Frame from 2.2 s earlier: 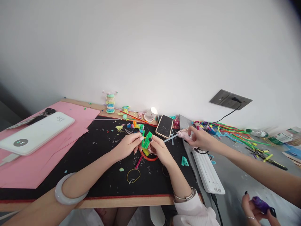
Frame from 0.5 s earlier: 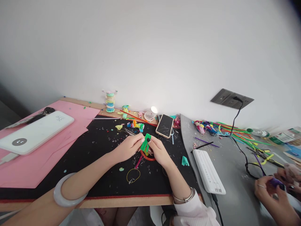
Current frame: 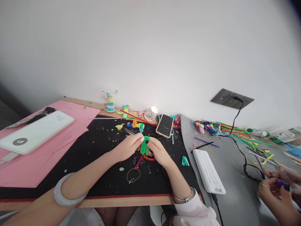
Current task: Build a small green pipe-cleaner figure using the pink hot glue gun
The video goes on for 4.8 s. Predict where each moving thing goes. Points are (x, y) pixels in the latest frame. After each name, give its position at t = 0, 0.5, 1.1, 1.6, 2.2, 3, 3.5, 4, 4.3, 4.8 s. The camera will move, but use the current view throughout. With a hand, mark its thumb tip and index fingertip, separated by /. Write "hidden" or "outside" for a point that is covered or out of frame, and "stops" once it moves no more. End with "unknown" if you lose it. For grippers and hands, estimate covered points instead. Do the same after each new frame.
green pipe-cleaner figure: (145, 145) (146, 146) (144, 146) (147, 141) (146, 137) (146, 136) (146, 136) (148, 134) stops

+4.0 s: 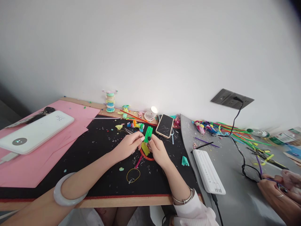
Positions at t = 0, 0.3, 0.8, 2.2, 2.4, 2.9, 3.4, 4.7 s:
green pipe-cleaner figure: (148, 134) (148, 134) (148, 134) (145, 137) (145, 137) (147, 136) (143, 141) (144, 147)
right hand: (149, 139)/(147, 144) (149, 139)/(148, 144) (149, 139)/(149, 145) (147, 142)/(147, 148) (148, 142)/(146, 148) (149, 141)/(151, 147) (146, 144)/(149, 150) (147, 141)/(150, 148)

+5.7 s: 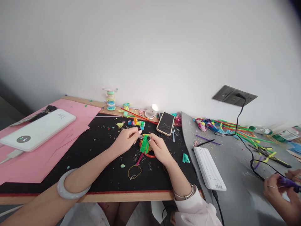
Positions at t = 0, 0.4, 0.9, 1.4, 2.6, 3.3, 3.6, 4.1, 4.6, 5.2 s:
green pipe-cleaner figure: (145, 144) (145, 144) (145, 144) (146, 144) (145, 144) (145, 144) (145, 145) (145, 146) (145, 136) (143, 139)
left hand: (142, 131)/(135, 140) (138, 126)/(133, 138) (139, 127)/(135, 139) (142, 130)/(135, 134) (145, 137)/(142, 142) (145, 137)/(142, 143) (145, 138)/(142, 143) (145, 138)/(142, 144) (141, 132)/(140, 138) (143, 133)/(143, 132)

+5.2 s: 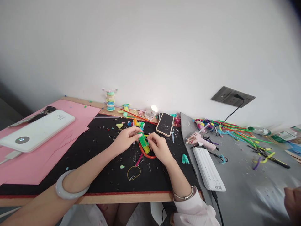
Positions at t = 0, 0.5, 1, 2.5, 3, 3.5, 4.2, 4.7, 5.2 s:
green pipe-cleaner figure: (142, 140) (145, 138) (148, 144) (143, 129) (143, 129) (144, 127) (145, 129) stops
pink hot glue gun: (197, 139) (197, 139) (197, 139) (202, 132) (195, 131) (186, 128) (162, 135) stops
left hand: (142, 134)/(142, 132) (142, 135)/(140, 133) (145, 142)/(142, 139) (140, 130)/(136, 129) (140, 130)/(136, 129) (140, 130)/(136, 128) (140, 131)/(137, 129) stops
right hand: (149, 140)/(148, 141) (151, 139)/(148, 137) (154, 137)/(152, 136) (199, 136)/(208, 134) (188, 135)/(191, 136) (180, 132)/(179, 135) (157, 139)/(154, 136) (156, 140)/(154, 140) (156, 140)/(155, 142)

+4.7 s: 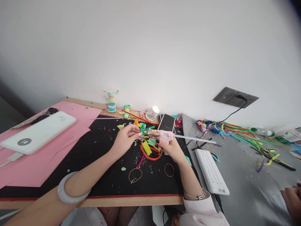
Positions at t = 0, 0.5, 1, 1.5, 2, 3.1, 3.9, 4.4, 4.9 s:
pink hot glue gun: (164, 136) (164, 136) (165, 136) (166, 136) (166, 136) (168, 134) stops
right hand: (158, 141)/(156, 141) (158, 141)/(157, 143) (159, 141)/(158, 144) (160, 140)/(157, 142) (160, 140)/(160, 144) (161, 138)/(164, 145) stops

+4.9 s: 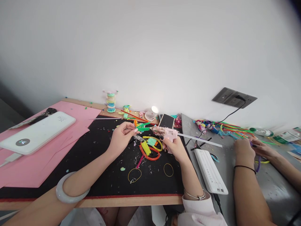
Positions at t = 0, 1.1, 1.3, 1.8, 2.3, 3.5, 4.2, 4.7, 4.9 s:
pink hot glue gun: (169, 134) (166, 134) (166, 134) (165, 134) (164, 134) (160, 136) (160, 136) stops
right hand: (163, 138)/(164, 145) (160, 138)/(159, 141) (160, 138)/(158, 139) (159, 138)/(157, 137) (158, 138)/(156, 139) (154, 140)/(151, 131) (155, 139)/(152, 131) stops

